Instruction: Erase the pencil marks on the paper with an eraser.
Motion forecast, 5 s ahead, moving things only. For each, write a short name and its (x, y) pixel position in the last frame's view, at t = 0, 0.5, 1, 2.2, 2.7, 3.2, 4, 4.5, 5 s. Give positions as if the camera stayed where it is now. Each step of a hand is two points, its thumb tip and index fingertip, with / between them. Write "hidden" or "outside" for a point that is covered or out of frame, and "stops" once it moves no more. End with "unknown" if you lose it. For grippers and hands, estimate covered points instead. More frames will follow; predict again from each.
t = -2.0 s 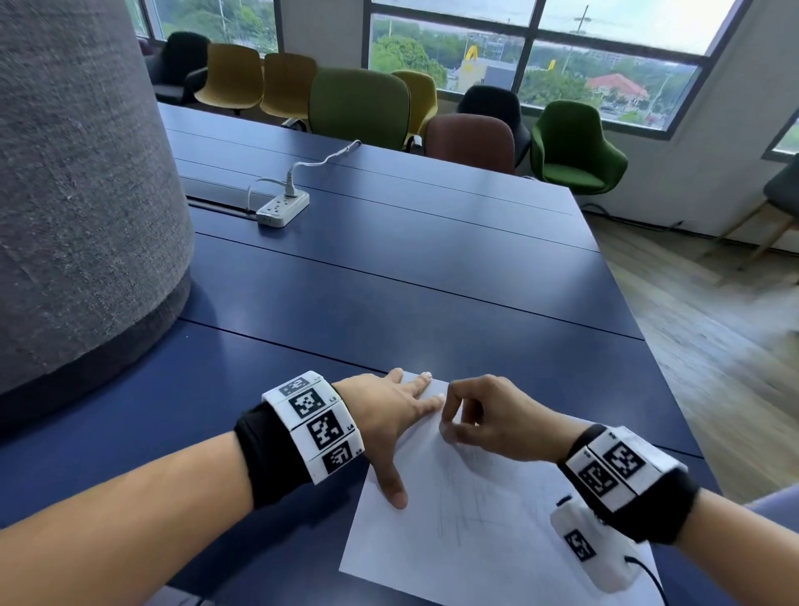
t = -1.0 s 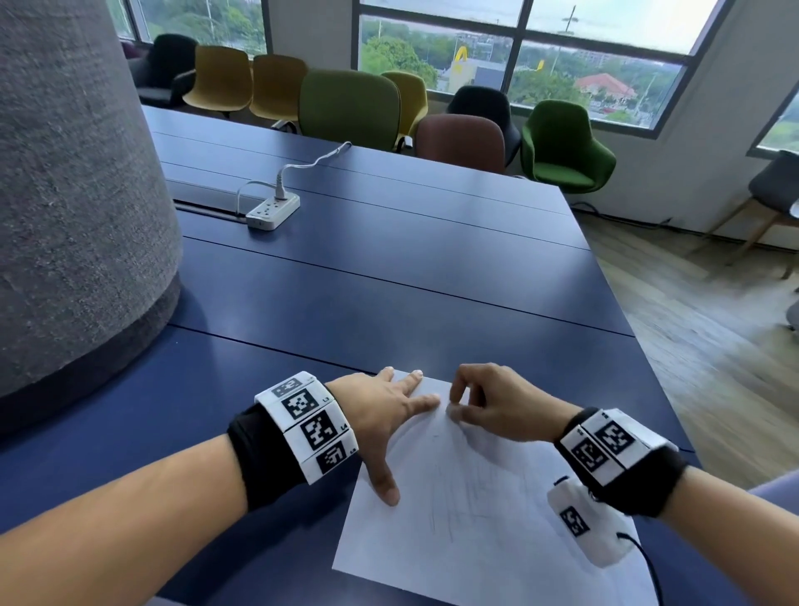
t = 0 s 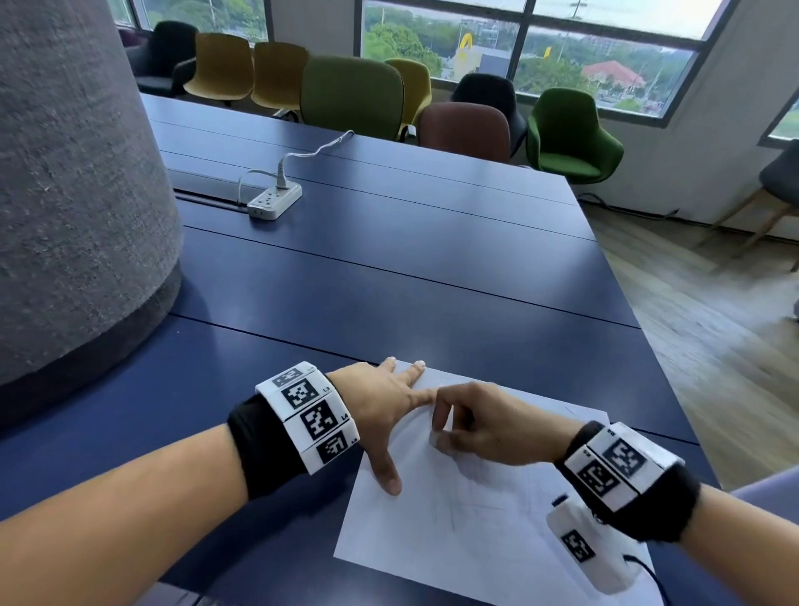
small white eraser: (436, 439) (435, 485) (438, 478) (444, 461) (440, 432) (447, 449) (452, 528) (440, 492) (453, 404)
right hand: (433, 435)/(442, 432) (436, 482)/(442, 478) (440, 476)/(443, 472) (446, 461)/(451, 457) (440, 430)/(444, 425) (446, 448)/(453, 441) (454, 526)/(452, 521) (441, 490)/(443, 484) (450, 402)/(458, 399)

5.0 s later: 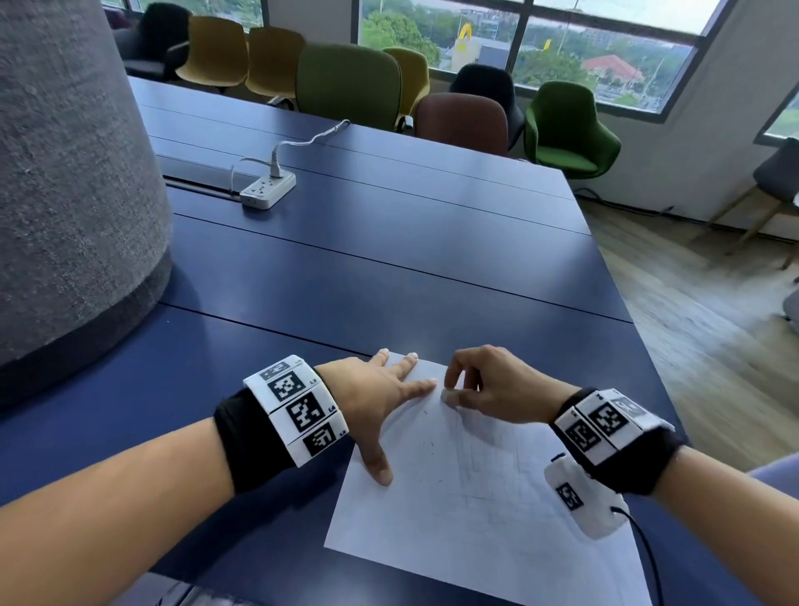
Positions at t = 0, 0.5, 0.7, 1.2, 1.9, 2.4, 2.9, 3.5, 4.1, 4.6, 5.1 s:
small white eraser: (446, 396) (445, 419) (461, 398) (449, 435) (446, 451) (445, 420) (451, 421) (460, 412) (457, 429) (456, 429) (453, 464)
right hand: (443, 395)/(451, 391) (445, 417)/(453, 414) (458, 396)/(467, 394) (449, 431)/(457, 426) (445, 448)/(449, 442) (443, 418)/(451, 413) (449, 419)/(459, 414) (459, 410)/(468, 406) (455, 428)/(465, 425) (453, 431)/(459, 423) (454, 464)/(458, 460)

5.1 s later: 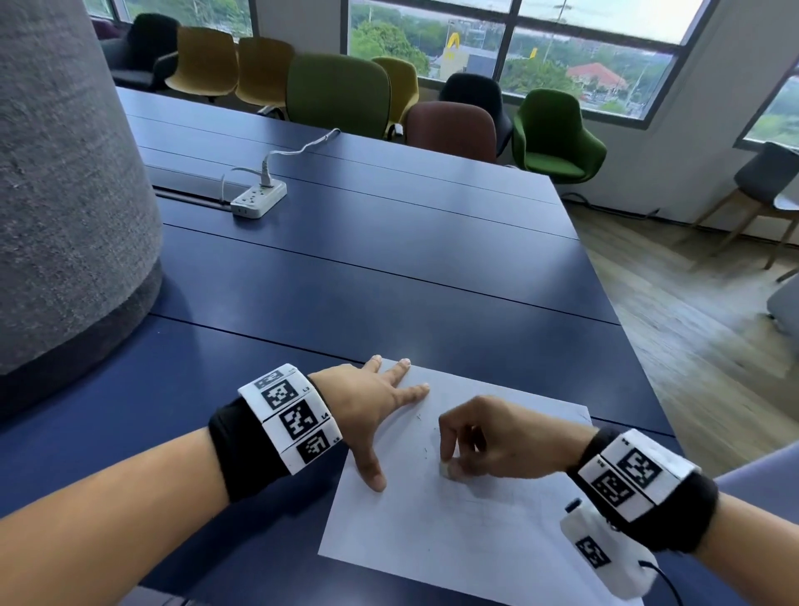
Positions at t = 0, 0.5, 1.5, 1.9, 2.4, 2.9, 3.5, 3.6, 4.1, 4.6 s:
small white eraser: (446, 469) (435, 474) (418, 512) (429, 503) (447, 513) (496, 447) (498, 446) (498, 446) (498, 438) (499, 439)
left hand: (376, 487)/(429, 381) (376, 487)/(429, 380) (377, 487)/(429, 380) (378, 488)/(428, 380) (377, 486)/(429, 379) (380, 520)/(420, 400) outside/(456, 512) outside/(458, 531) (407, 514)/(406, 415) (436, 538)/(435, 431)
right hand: (446, 469)/(450, 464) (435, 474)/(438, 469) (423, 504)/(412, 506) (430, 500)/(426, 499) (449, 507)/(443, 503) (496, 439)/(493, 432) (503, 442)/(504, 439) stops

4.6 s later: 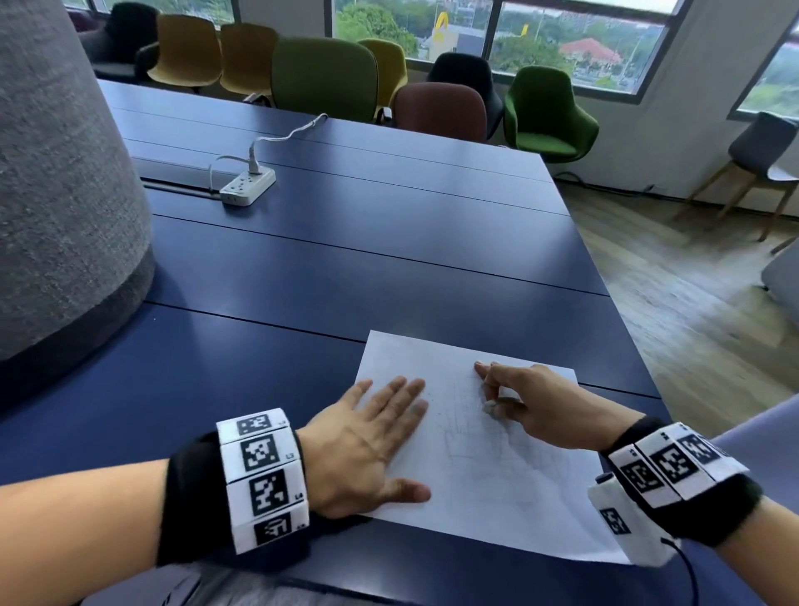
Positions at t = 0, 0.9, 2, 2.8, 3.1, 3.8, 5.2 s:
small white eraser: (489, 406) (496, 419) (496, 418) (457, 398) stops
left hand: (429, 496)/(427, 401) (422, 424)/(393, 354) (434, 435)/(423, 362) (413, 461)/(443, 355) stops
right hand: (496, 407)/(498, 406) (500, 418)/(506, 419) (495, 418)/(504, 418) (455, 399)/(459, 392) stops

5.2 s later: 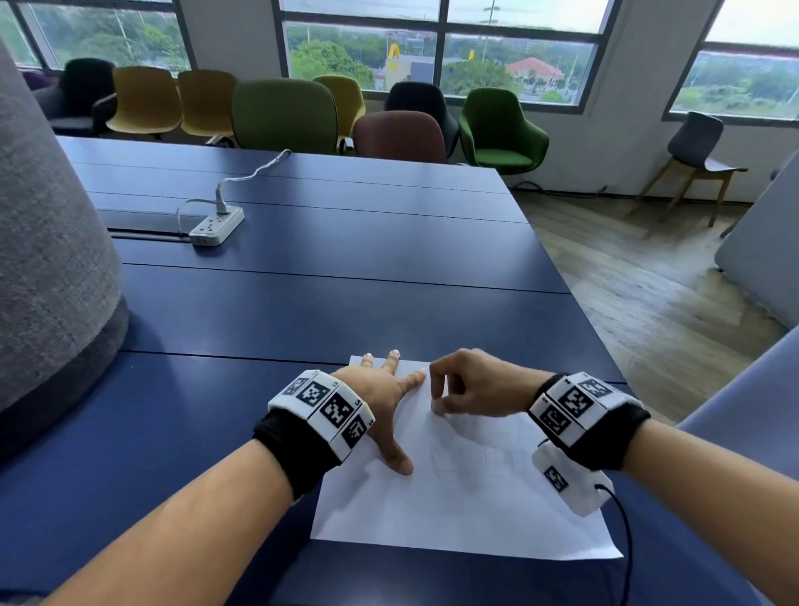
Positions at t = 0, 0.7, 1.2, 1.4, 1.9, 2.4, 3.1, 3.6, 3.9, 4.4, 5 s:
small white eraser: (436, 406) (432, 422) (433, 435) (433, 445) (432, 449) (435, 454) (436, 395) (440, 390) (441, 383) (445, 409) (440, 426)
right hand: (434, 406)/(440, 401) (430, 420)/(434, 414) (430, 434)/(433, 421) (432, 443)/(433, 437) (432, 448)/(433, 439) (434, 456)/(435, 448) (436, 394)/(436, 388) (440, 391)/(442, 388) (440, 383)/(444, 380) (442, 410)/(445, 404) (440, 427)/(443, 423)

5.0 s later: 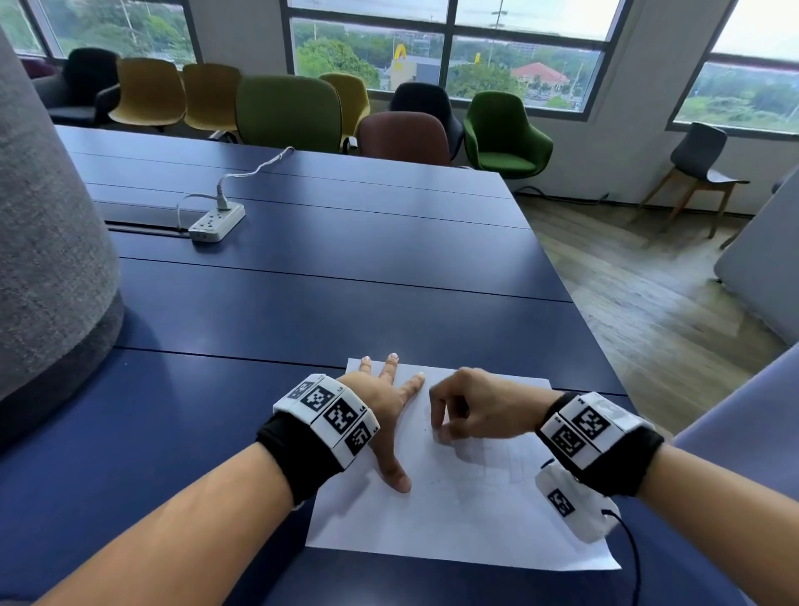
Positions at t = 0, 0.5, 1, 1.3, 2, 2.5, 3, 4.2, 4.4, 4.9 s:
small white eraser: (438, 435) (436, 434) (438, 491) (441, 499) (431, 391) (436, 417) (440, 389) (441, 404) (442, 420) (444, 396)
right hand: (439, 436)/(441, 431) (435, 435)/(438, 430) (437, 488)/(435, 483) (443, 496)/(440, 491) (430, 391)/(431, 389) (436, 414)/(437, 411) (439, 389)/(444, 386) (439, 404)/(442, 400) (440, 418)/(442, 412) (441, 396)/(443, 391)

